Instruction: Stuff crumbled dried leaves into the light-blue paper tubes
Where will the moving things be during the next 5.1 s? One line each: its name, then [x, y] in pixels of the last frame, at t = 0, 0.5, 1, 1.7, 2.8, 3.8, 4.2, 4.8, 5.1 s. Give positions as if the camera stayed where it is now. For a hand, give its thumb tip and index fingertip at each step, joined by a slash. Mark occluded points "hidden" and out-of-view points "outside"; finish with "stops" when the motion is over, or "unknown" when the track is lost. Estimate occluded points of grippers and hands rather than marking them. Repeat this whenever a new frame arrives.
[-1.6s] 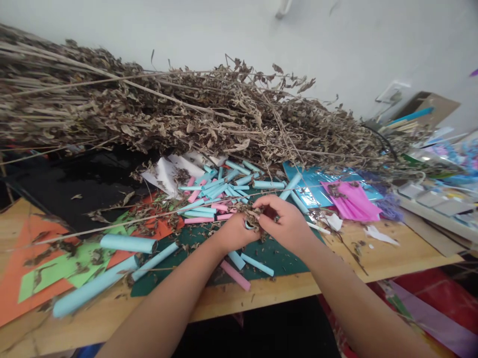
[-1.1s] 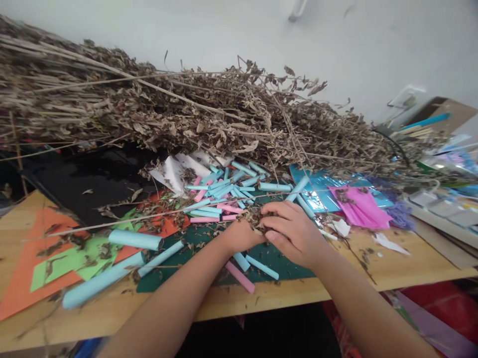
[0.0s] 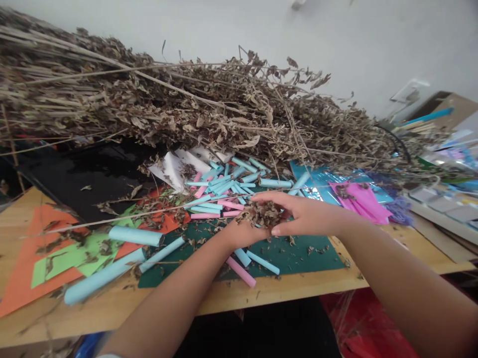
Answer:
clump of crumbled dried leaves: [263, 214] [271, 215] [271, 213] [267, 212] [267, 217] [269, 214] [249, 221] [268, 218] [264, 218]
left hand: [272, 230]/[278, 227] [273, 227]/[271, 228] [271, 227]/[267, 227] [269, 229]/[269, 227] [270, 230]/[268, 228] [272, 231]/[270, 232] [268, 233]/[275, 222] [271, 232]/[271, 231] [272, 233]/[264, 233]
right hand: [276, 227]/[252, 199] [283, 209]/[277, 209] [278, 202]/[269, 191] [264, 219]/[259, 212] [266, 219]/[268, 217] [263, 217]/[253, 206] [248, 220]/[245, 226] [262, 217]/[264, 223] [265, 222]/[261, 213]

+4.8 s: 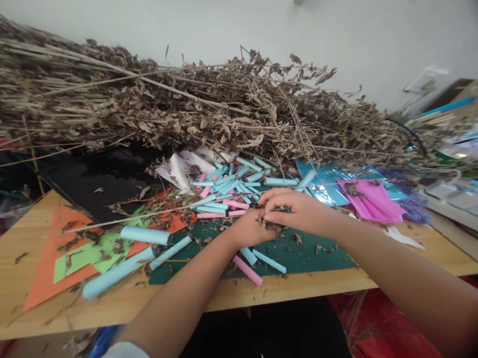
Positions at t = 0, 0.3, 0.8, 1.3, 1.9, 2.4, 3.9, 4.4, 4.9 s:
right hand: [266, 216]/[268, 222] [269, 221]/[265, 212] [268, 219]/[271, 217] [268, 220]/[263, 210] [271, 224]/[257, 208] [271, 213]/[264, 217] [271, 214]/[269, 220] [267, 210]/[270, 217] [268, 213]/[263, 217]

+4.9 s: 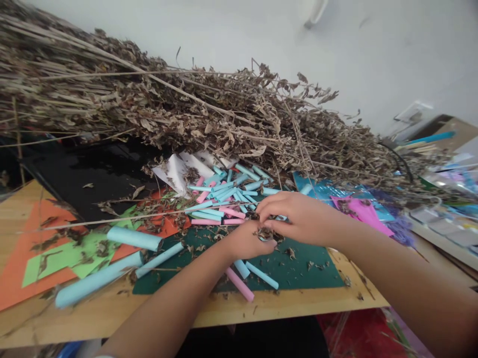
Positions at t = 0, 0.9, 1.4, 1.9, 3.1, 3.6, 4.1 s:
clump of crumbled dried leaves: [268, 232] [267, 219] [279, 229] [273, 225] [277, 232] [277, 228] hidden
right hand: [268, 226]/[262, 230] [266, 232]/[258, 221] [272, 233]/[260, 226] [267, 233]/[260, 226] [270, 231]/[258, 233] [270, 233]/[264, 232] [268, 237]/[247, 225]

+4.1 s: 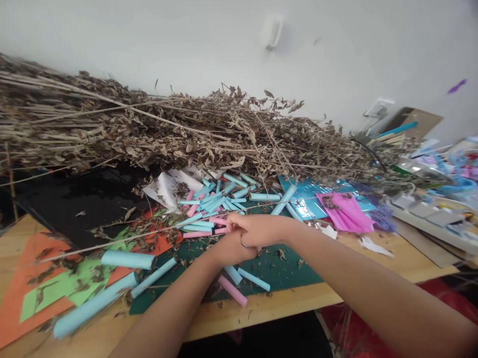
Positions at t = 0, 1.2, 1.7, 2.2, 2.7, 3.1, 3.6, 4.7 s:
clump of crumbled dried leaves: hidden [250, 226] [258, 229] [264, 232] [271, 226] [275, 238] [292, 242] [295, 249]
left hand: [255, 249]/[263, 245] [257, 250]/[252, 250] [256, 251]/[257, 247] [260, 247]/[252, 249] stops
right hand: [251, 244]/[231, 234] [249, 240]/[234, 227] [252, 240]/[241, 228] [273, 231]/[269, 221] [280, 224]/[271, 221] [280, 236]/[269, 230] [288, 244]/[283, 237] [289, 245]/[284, 238]

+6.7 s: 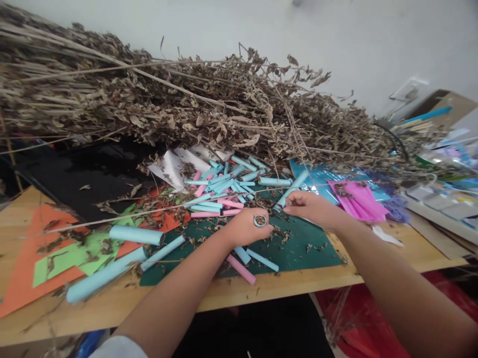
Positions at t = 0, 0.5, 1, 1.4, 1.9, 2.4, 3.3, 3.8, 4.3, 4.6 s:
thin white stick: [279, 208] [296, 213] [314, 201] [289, 208] [271, 211] [276, 214] [269, 210] [278, 206] [264, 212] [267, 212]
right hand: [284, 208]/[288, 210] [299, 215]/[286, 208] [308, 193]/[309, 192] [434, 145]/[368, 195] [334, 154]/[315, 196] [330, 162]/[321, 203] [317, 157]/[315, 197] [365, 145]/[343, 195] [303, 157]/[303, 196] [306, 158]/[303, 196]

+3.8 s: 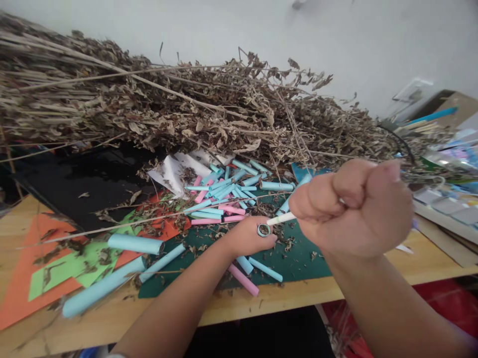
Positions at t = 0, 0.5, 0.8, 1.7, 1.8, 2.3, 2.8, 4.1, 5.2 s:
thin white stick: [282, 219] [269, 225] [272, 225] [273, 229] [274, 228] [271, 222] [344, 206] [325, 221] [325, 221]
pinch of crumbled dried leaves: [283, 238] [283, 238] [283, 238] [283, 238] [283, 238] [283, 238] [283, 238] [270, 222] [267, 216]
right hand: [379, 159]/[353, 211] [309, 170]/[309, 209] [312, 170]/[309, 210] [302, 179]/[308, 215] [299, 175]/[307, 210] [290, 174]/[299, 207] outside/[388, 210] [267, 238]/[264, 237] [271, 216]/[268, 214]

